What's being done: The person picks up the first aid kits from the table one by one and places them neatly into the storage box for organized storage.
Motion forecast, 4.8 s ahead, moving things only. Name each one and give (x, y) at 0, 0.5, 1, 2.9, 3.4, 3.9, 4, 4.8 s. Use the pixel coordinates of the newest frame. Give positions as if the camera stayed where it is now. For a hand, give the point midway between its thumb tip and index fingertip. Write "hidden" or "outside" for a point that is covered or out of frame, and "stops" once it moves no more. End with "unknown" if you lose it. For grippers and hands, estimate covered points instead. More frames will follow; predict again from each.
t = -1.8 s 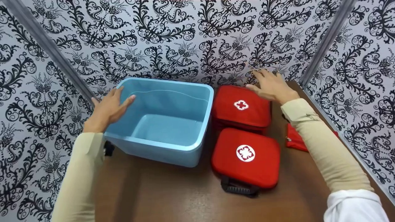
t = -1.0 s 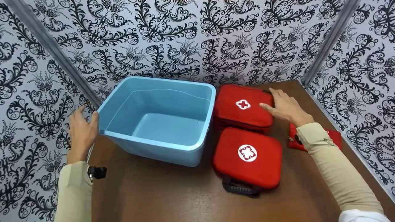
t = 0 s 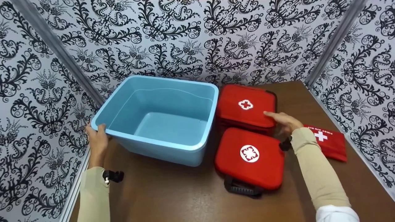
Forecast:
red fabric first aid bag with black trim: (246, 108) (246, 108) (246, 108) (260, 87) (258, 74) (246, 62) (241, 62) (190, 74)
right hand: (266, 120) (264, 122) (265, 120) (294, 92) (293, 78) (281, 64) (275, 63) (230, 70)

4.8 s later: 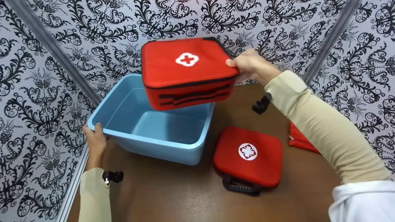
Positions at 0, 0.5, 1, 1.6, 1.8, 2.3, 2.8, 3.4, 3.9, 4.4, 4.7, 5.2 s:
red fabric first aid bag with black trim: (188, 72) (169, 79) (161, 93) (154, 100) (154, 101) (156, 106) (150, 109) (151, 118) (156, 122) stops
right hand: (228, 67) (210, 75) (201, 91) (192, 98) (191, 101) (190, 107) (182, 107) (175, 120) (178, 119) (173, 110) (173, 103) (193, 98)

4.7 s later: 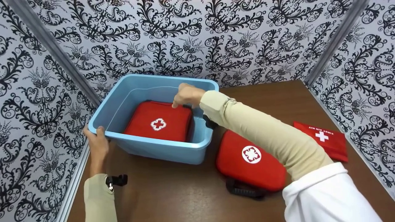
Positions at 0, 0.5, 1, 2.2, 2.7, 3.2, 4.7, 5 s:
red hard first aid case with black handle: (251, 160) (251, 160) (251, 160) (251, 160) (251, 161) (251, 161) (270, 126) (271, 117)
right hand: (176, 104) (197, 100) (218, 108) (275, 146) (277, 152) (279, 151) (302, 121) (304, 111)

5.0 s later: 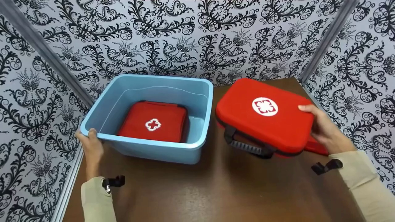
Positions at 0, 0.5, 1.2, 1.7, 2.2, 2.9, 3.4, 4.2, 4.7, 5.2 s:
red hard first aid case with black handle: (264, 117) (246, 100) (205, 91) (186, 86) (166, 94) (155, 102) (146, 109) (146, 113) stops
right hand: (298, 109) (281, 92) (238, 80) (214, 74) (193, 77) (176, 87) (166, 94) (168, 101) (173, 103) (174, 105)

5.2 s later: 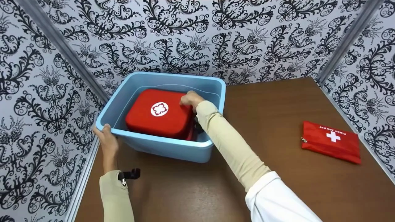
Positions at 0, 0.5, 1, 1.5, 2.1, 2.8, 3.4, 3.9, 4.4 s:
flat red first aid zipper pouch: (331, 141) (331, 141) (331, 141) (331, 141) (331, 141) (331, 141) (331, 141) (331, 141) (344, 139)
right hand: (185, 103) (183, 96) (184, 82) (203, 70) (246, 83) (284, 107) (318, 127) (346, 136) (350, 146)

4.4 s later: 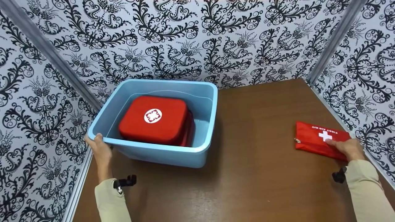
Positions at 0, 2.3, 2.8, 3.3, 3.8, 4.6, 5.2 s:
flat red first aid zipper pouch: (323, 140) hidden hidden (255, 89) (229, 89) (193, 94) (173, 97)

